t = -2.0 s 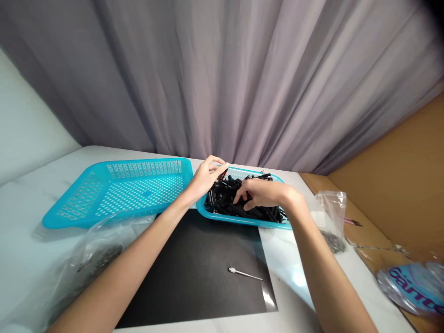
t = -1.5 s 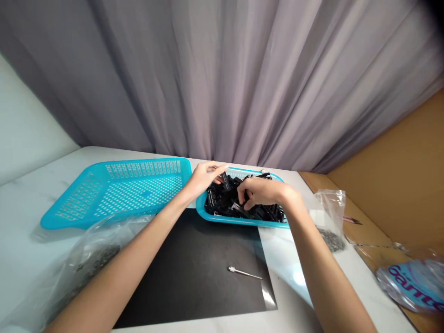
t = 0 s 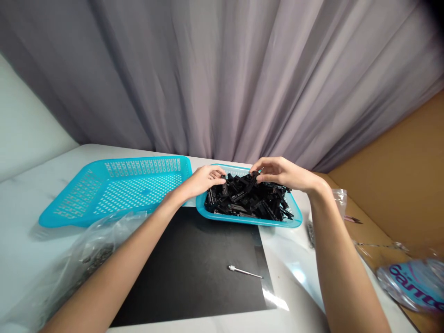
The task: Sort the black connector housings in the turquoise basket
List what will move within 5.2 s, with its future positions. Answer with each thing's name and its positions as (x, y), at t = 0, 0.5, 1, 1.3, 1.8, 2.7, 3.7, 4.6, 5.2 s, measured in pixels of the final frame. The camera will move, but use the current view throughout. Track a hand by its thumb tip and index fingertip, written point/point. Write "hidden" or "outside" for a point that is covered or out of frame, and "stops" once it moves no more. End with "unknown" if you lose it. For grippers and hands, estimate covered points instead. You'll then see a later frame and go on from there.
black connector housing: (253, 177) (245, 178) (244, 184) (246, 178) (245, 174) hidden hidden hidden hidden
left hand: (227, 181)/(227, 177) (227, 183)/(229, 177) (234, 177)/(232, 169) (246, 189)/(244, 182) (240, 178)/(239, 170) (224, 192)/(220, 190) (225, 206)/(219, 200) (222, 208)/(224, 200) (230, 189)/(233, 190)
right hand: (256, 179)/(252, 174) (256, 189)/(248, 176) (255, 185)/(249, 176) (256, 182)/(254, 172) (258, 179)/(255, 170) (248, 164)/(246, 164) (248, 186)/(251, 186) (239, 206)/(239, 203) (258, 179)/(251, 176)

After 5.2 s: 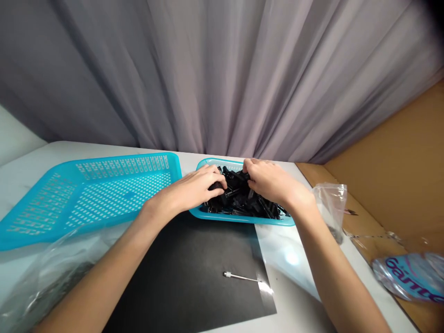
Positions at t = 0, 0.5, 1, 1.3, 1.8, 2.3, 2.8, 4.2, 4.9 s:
left hand: (223, 190)/(226, 190) (217, 176)/(211, 180) (208, 198)/(201, 191) (212, 196)/(205, 190) (205, 184)/(200, 186) (203, 178)/(203, 173) (201, 177)/(207, 173) (225, 174)/(222, 181) (239, 185)/(237, 192)
right hand: (254, 178)/(246, 174) (218, 205)/(203, 193) (235, 189)/(236, 184) (235, 189)/(235, 184) (234, 190)/(232, 186) (211, 203)/(207, 196) (218, 180)/(218, 182) (238, 165)/(228, 162) (262, 184)/(258, 172)

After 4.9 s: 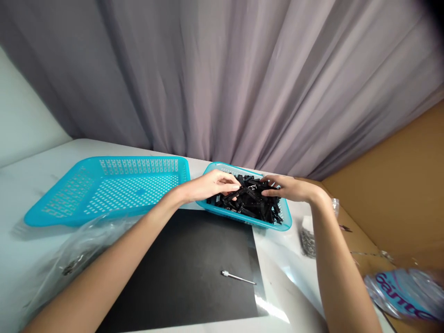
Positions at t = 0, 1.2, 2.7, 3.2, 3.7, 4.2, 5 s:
left hand: (244, 189)/(240, 196) (269, 203)/(268, 186) (263, 190)/(262, 181) (259, 201)/(258, 189) (246, 188)/(243, 179) (251, 175)/(248, 174) (256, 198)/(256, 194)
right hand: (263, 192)/(260, 181) (272, 185)/(269, 181) (273, 181)/(280, 180) (268, 188)/(272, 183) (259, 177)/(263, 174) (259, 184)/(262, 181) (278, 173)/(277, 176)

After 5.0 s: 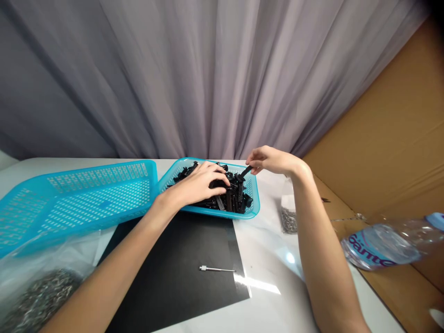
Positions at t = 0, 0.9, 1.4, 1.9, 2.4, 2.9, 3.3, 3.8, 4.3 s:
black connector housing: (246, 171) (243, 180) (243, 183) (244, 178) (238, 173) hidden hidden hidden hidden
left hand: (227, 192)/(229, 187) (232, 204)/(228, 197) (232, 202)/(232, 202) (230, 187)/(229, 189) (228, 184)/(228, 185) (222, 195)/(222, 186) (211, 181)/(220, 170) (218, 196)/(221, 191) (224, 198)/(212, 194)
right hand: (248, 163)/(248, 166) (248, 176)/(242, 174) (250, 177)/(242, 175) (246, 171)/(245, 169) (245, 167)/(244, 165) (241, 192)/(237, 187) (230, 182)/(239, 184) (234, 192)/(228, 187) (228, 196)/(226, 190)

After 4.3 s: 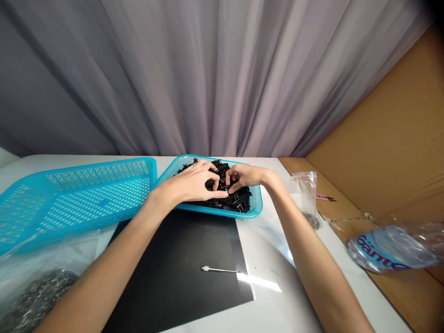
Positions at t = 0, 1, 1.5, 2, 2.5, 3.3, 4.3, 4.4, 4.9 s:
black connector housing: hidden (244, 176) (243, 171) (243, 166) (239, 172) (235, 178) (244, 179) stops
black connector housing: hidden hidden hidden (228, 176) (220, 178) (220, 181) hidden hidden hidden
left hand: (226, 196)/(213, 192) (233, 204)/(228, 202) (233, 193)/(232, 197) (232, 166)/(229, 173) (224, 162)/(226, 172) (228, 166)/(226, 176) (197, 171)/(220, 155) (193, 172)/(214, 165) (193, 171)/(206, 171)
right hand: (230, 194)/(228, 188) (244, 171)/(245, 170) (246, 174)/(240, 171) (244, 164)/(242, 165) (245, 176)/(235, 172) (241, 182)/(232, 180) (256, 160)/(238, 152) (255, 159)/(238, 151) (245, 163)/(234, 165)

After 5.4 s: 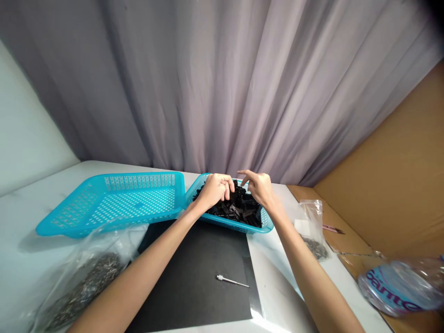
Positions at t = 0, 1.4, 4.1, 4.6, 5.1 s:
left hand: (223, 191)/(233, 192) (227, 174)/(227, 168) unknown
right hand: (252, 184)/(236, 173) (224, 173)/(224, 169) unknown

